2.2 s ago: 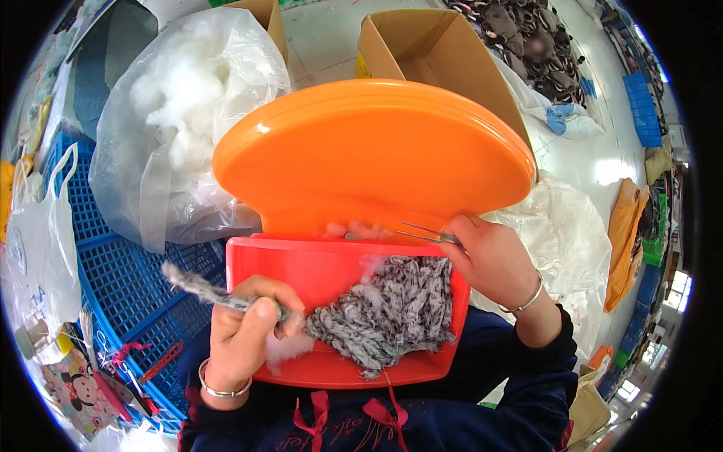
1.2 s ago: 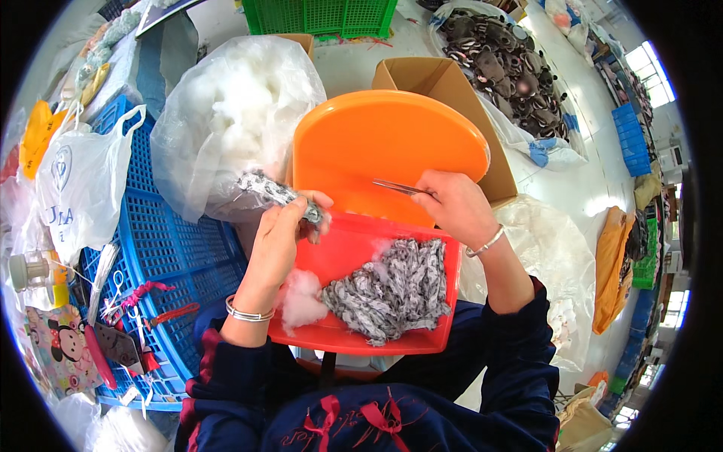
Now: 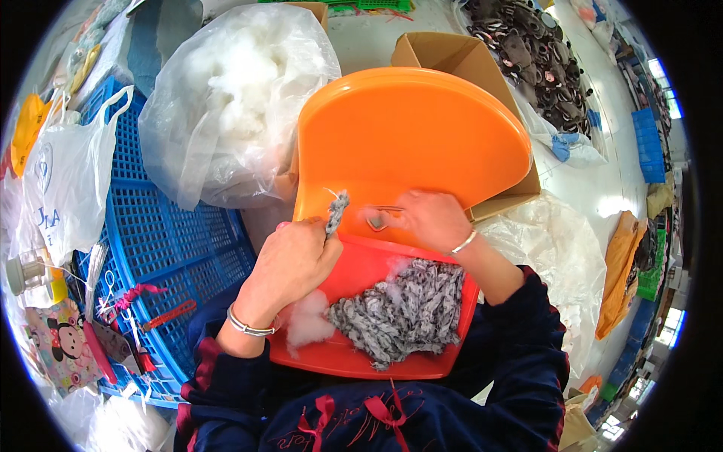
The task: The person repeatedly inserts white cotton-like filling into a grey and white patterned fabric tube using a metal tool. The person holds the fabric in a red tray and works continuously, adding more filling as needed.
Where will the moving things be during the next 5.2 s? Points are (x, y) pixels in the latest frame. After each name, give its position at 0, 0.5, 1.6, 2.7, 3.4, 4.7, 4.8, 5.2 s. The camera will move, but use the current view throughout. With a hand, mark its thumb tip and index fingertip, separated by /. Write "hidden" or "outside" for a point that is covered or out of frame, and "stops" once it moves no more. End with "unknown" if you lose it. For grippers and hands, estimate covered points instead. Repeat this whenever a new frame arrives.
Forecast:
metal tweezers: (395, 209) (425, 221) (388, 203) (385, 308) (372, 275) (414, 285) (409, 286) (419, 246)
grey and white fabric tube: (336, 217) (336, 215) (276, 159) (241, 172) (275, 205) (318, 242) (331, 248) (321, 235)
clump of white filling: (307, 320) (307, 320) (307, 320) (307, 320) (322, 287) (366, 306) (369, 309) (388, 301)
small tuft of white filling: (371, 215) (383, 216) (343, 210) (370, 267) (370, 267) hidden hidden hidden
left hand: (332, 232)/(313, 242) (333, 234)/(314, 243) (290, 192)/(290, 197) (262, 199)/(285, 201) (295, 235)/(308, 245) (328, 263)/(346, 281) (339, 267)/(357, 287) (332, 253)/(361, 261)
right hand: (400, 215)/(407, 208) (443, 225)/(445, 221) (403, 208)/(403, 199) (396, 316)/(399, 305) (383, 283)/(389, 273) (427, 296)/(432, 290) (424, 298)/(428, 291) (405, 290)/(408, 265)

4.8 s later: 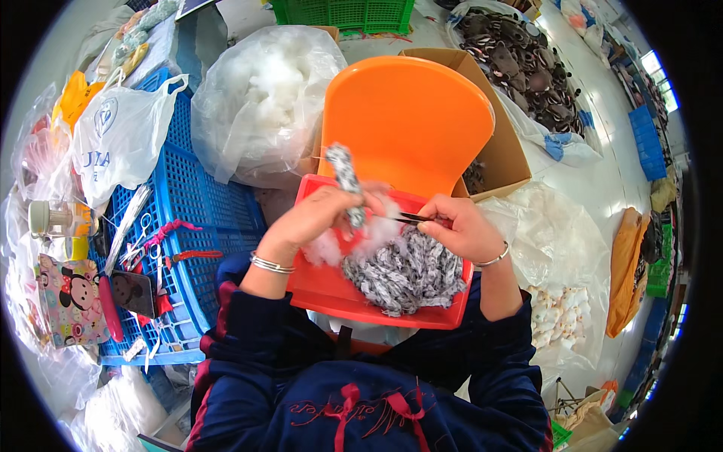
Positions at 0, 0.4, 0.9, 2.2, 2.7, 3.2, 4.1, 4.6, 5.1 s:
metal tweezers: (411, 218) (415, 179) (416, 172) (366, 224) (364, 221) (371, 217) (409, 198) stops
grey and white fabric tube: (348, 183) (341, 170) (315, 163) (295, 160) (296, 162) (317, 164) (337, 157) (343, 158) (355, 172)
clump of white filling: (378, 224) (394, 214) (368, 204) (332, 226) (331, 215) (342, 217) (376, 200) (375, 208) (388, 215)
left hand: (354, 197)/(369, 219) (349, 182)/(371, 195) (328, 175)/(349, 199) (291, 151)/(314, 159) (298, 153)/(323, 158) (321, 156)/(346, 168) (359, 171)/(357, 193) (367, 185)/(364, 200) (377, 186)/(377, 202)
right hand: (424, 227)/(428, 223) (407, 215)/(408, 198) (431, 194)/(424, 197) (384, 234)/(387, 226) (382, 226)/(384, 224) (385, 224)/(388, 219) (419, 207)/(423, 206) (413, 212)/(417, 210) (409, 210)/(410, 206)

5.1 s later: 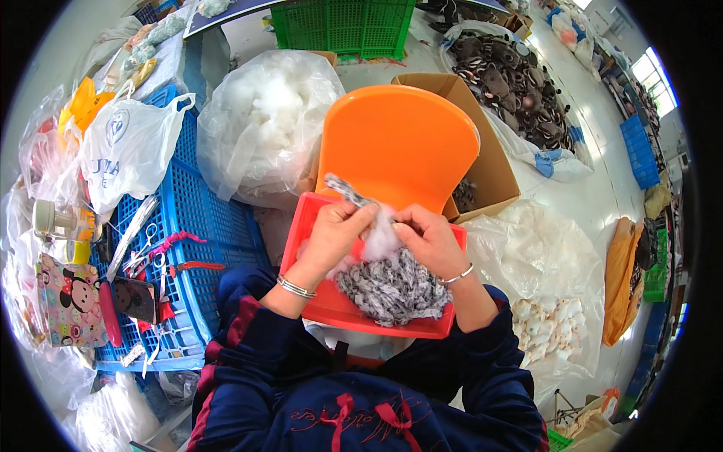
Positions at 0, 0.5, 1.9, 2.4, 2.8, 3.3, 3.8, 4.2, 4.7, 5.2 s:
metal tweezers: (398, 221) (385, 211) (388, 217) (393, 212) (389, 216) (404, 225) hidden hidden hidden (398, 208)
grey and white fabric tube: (349, 192) (329, 182) (341, 189) (325, 183) (328, 188) (346, 194) (353, 197) (358, 202) (365, 205) (338, 184)
clump of white filling: (380, 232) (368, 219) (382, 208) (363, 191) (372, 201) (383, 217) (381, 219) (378, 223) (380, 223) (351, 210)
left hand: (369, 205)/(369, 220) (346, 189)/(349, 204) (365, 203)/(367, 221) (352, 192)/(358, 203) (352, 192)/(359, 202) (367, 205)/(371, 218) (365, 201)/(365, 212) (368, 204)/(369, 217) (364, 201)/(370, 209) (347, 186)/(359, 192)

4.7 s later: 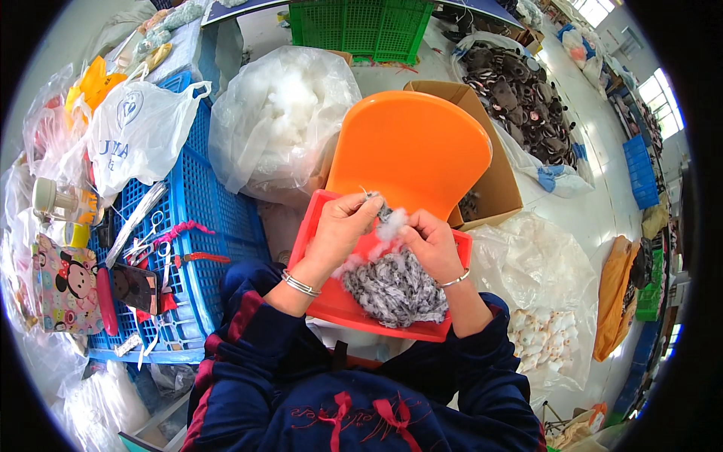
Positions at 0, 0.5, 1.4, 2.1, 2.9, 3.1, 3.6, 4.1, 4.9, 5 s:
metal tweezers: hidden (409, 212) (456, 181) (456, 182) (475, 177) (480, 176) (480, 178) (473, 184) (483, 182) (501, 181)
grey and white fabric tube: (378, 207) (353, 184) (419, 215) (419, 218) (422, 220) (430, 215) (424, 215) (426, 213) (426, 221) (422, 226)
clump of white filling: (391, 225) (364, 210) (403, 244) (399, 241) hidden hidden hidden hidden hidden hidden
left hand: (378, 203)/(383, 211) (362, 187)/(373, 194) (399, 232)/(401, 250) (392, 229)/(400, 238) (388, 249)/(382, 264) (398, 231)/(400, 242) (387, 211)/(388, 208) (403, 236)/(403, 251) (399, 241)/(392, 257) (398, 242)/(390, 259)
right hand: (401, 229)/(402, 231) (419, 225)/(420, 228) (436, 196)/(434, 203) (434, 196)/(431, 201) (455, 191)/(453, 198) (457, 190)/(453, 197) (456, 191)/(451, 196) (446, 196)/(442, 199) (457, 191)/(457, 201) (477, 184)/(473, 195)

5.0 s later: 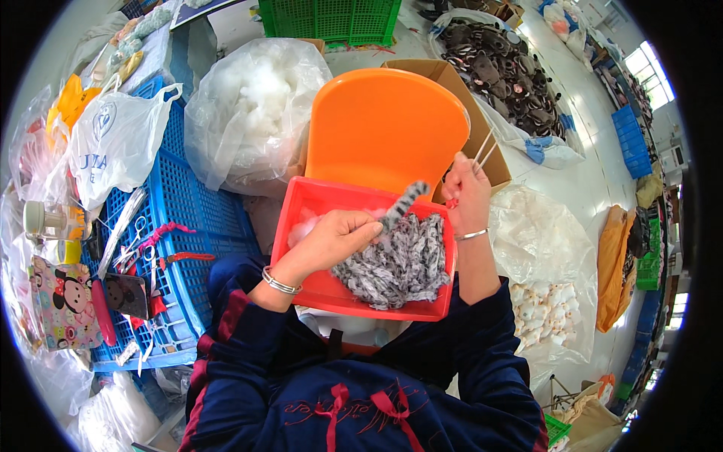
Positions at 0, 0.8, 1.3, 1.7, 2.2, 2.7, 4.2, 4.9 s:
metal tweezers: (482, 153) (422, 188) (388, 208) (367, 210) (342, 254) (374, 192) (410, 182) (407, 167)
grey and white fabric tube: (402, 205) (457, 159) hidden hidden hidden hidden hidden hidden
grey and white fabric tube: hidden hidden hidden hidden hidden hidden (393, 204) (368, 181)
left hand: (378, 223)/(373, 241) (378, 217)/(384, 224) (338, 178)/(344, 184) (341, 180)/(346, 185) (325, 166)/(332, 172) (319, 160)/(326, 166) (379, 227)/(376, 205) (367, 199)/(382, 206)
right hand: (458, 157)/(454, 169) (450, 167)/(450, 167) (387, 216)/(391, 211) (379, 228)/(378, 222) (346, 266)/(348, 263) (376, 214)/(376, 208) (390, 210)/(389, 208) (413, 178)/(405, 190)

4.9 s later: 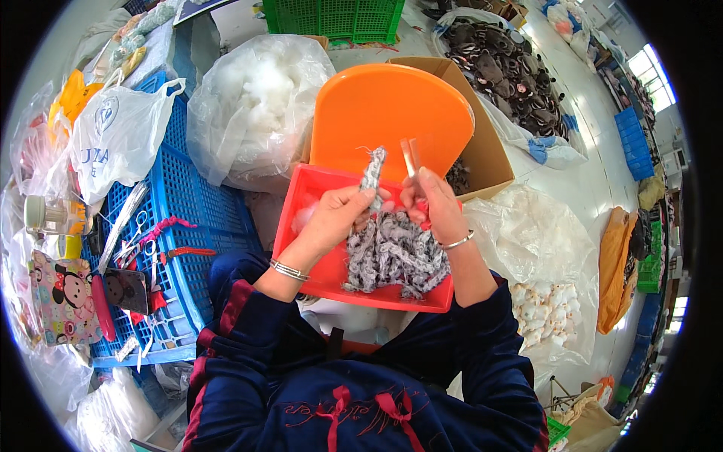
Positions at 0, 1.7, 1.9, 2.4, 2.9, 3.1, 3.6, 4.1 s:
metal tweezers: (411, 164) (384, 193) (383, 193) (376, 200) (371, 192) stops
grey and white fabric tube: (372, 177) (345, 154) (349, 175) (352, 173) (338, 162) (338, 156) (342, 162) (351, 170)
left hand: (371, 195)/(385, 203) (353, 178)/(356, 183) (354, 179)/(353, 190) (369, 193)/(376, 194) (341, 174)/(347, 186) (341, 179)/(345, 187) (344, 180)/(346, 187) (353, 176)/(358, 187)
right hand: (417, 175)/(409, 187) (402, 203)/(407, 204) (401, 204)/(406, 204) (381, 206)/(383, 208) (387, 204)/(391, 205) (389, 204)/(394, 205) (391, 205)/(397, 207) (384, 208)/(386, 214)

